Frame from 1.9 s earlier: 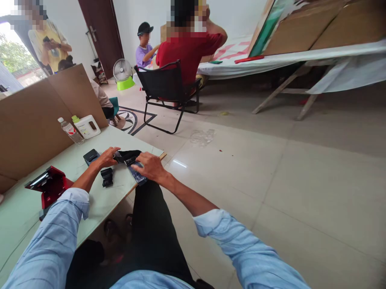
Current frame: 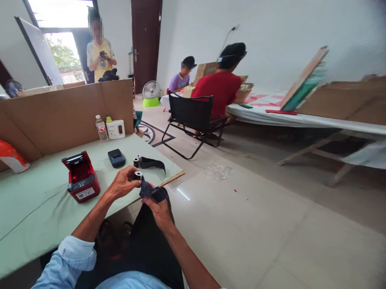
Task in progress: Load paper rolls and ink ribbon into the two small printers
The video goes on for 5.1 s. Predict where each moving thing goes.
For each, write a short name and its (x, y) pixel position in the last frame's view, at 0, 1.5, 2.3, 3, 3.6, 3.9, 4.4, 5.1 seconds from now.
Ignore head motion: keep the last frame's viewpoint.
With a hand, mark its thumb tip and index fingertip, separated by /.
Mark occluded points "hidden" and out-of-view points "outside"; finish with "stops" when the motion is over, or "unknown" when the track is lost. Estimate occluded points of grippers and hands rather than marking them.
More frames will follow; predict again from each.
wide black ink ribbon: (147, 187) (105, 204) (86, 179) (82, 185) (80, 192) (81, 193) (46, 197) (46, 197)
left hand: (141, 184)/(140, 177) (110, 201)/(111, 193) (79, 179)/(85, 173) (79, 184)/(85, 184) (68, 171)/(67, 159) (72, 174)/(73, 165) (80, 198)/(78, 181) (80, 198)/(79, 183)
right hand: (144, 195)/(146, 185) (116, 209)/(114, 194) (92, 177)/(86, 178) (92, 179)/(84, 180) (92, 186)/(84, 187) (93, 190)/(84, 188) (90, 193)/(85, 180) (97, 192)/(92, 176)

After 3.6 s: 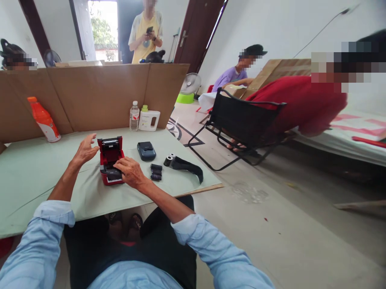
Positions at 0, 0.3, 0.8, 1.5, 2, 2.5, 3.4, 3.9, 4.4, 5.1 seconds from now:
red and black printer: (112, 161) (112, 162) (112, 164) (113, 165) (115, 165) (87, 162) (78, 164) stops
small blue-grey printer: (146, 150) (146, 150) (146, 150) (146, 150) (146, 150) (146, 150) (146, 150) (145, 146) (130, 152) (120, 165)
wide black ink ribbon: (112, 173) (113, 174) (79, 170) stops
left hand: (98, 148)/(98, 136) (102, 152)/(104, 144) (106, 177)/(106, 161) (106, 177)/(106, 162) (109, 178)/(106, 160) (84, 175)/(77, 158) (113, 168)/(114, 151) (146, 155)/(144, 150) (128, 162)/(127, 153) (110, 170)/(104, 156)
right hand: (120, 169)/(112, 168) (121, 173)/(111, 169) (116, 175)/(114, 162) (122, 176)/(120, 159) (120, 178)/(122, 158) (92, 175)/(97, 155) (133, 154)/(137, 145) (147, 146)/(153, 145) (130, 154)/(134, 150) (120, 177)/(125, 159)

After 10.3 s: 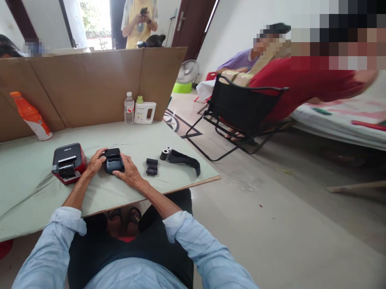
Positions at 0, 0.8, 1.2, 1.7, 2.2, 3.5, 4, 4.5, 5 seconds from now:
white paper roll with printed end: hidden hidden hidden hidden hidden hidden hidden (112, 158) (136, 147)
left hand: (105, 159)/(108, 149) (106, 157)/(107, 147) (106, 159)/(108, 149) (107, 160)/(110, 150) (109, 156)/(110, 150) (107, 149)/(109, 147) stops
right hand: (114, 172)/(118, 152) (170, 153)/(169, 144) (171, 151)/(171, 145) (172, 149)/(171, 145) (127, 153)/(124, 145) (120, 154)/(120, 150) (114, 166)/(113, 161) (114, 159)/(114, 162) (139, 140)/(138, 144)

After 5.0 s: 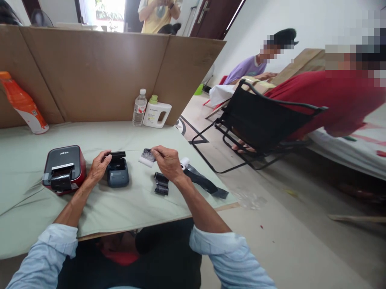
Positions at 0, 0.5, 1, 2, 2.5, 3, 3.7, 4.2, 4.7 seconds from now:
small blue-grey printer: (118, 170) (118, 169) (118, 169) (122, 164) (122, 164) (122, 164) (117, 171) stops
small black ink ribbon: (161, 184) (162, 183) (156, 184) (145, 188) (148, 190) (148, 193) (153, 189) (148, 183) (123, 171)
white paper roll with printed end: (147, 158) (167, 156) stops
left hand: (111, 155)/(112, 151) (112, 154)/(112, 151) (113, 161)/(113, 153) (142, 180)/(140, 174) (139, 180)/(132, 172) (140, 182)/(135, 179) (116, 169)/(117, 157) (115, 164)/(117, 156) (115, 158)/(117, 153)
right hand: (151, 150)/(148, 154) (160, 174)/(161, 173) (160, 182)/(161, 178) (144, 182)/(141, 176) (149, 188)/(144, 194) (150, 186)/(143, 174) (151, 186)/(149, 192) (144, 181)/(149, 191) (130, 169)/(120, 168)

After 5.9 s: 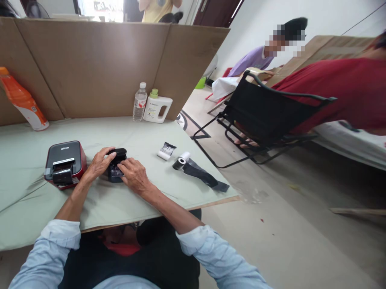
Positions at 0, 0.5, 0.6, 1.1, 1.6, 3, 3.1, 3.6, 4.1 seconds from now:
left hand: (115, 153)/(116, 149) (114, 163)/(117, 153) (114, 163)/(117, 153) (114, 161)/(116, 154) (114, 161)/(116, 154) (117, 158)/(117, 152) (117, 158)/(117, 152) (113, 159)/(116, 152) (113, 158)/(116, 152)
right hand: (121, 173)/(116, 167) (120, 180)/(117, 168) (119, 182)/(119, 168) (124, 171)/(122, 158) (123, 173)/(123, 159) (122, 170)/(123, 154) stops

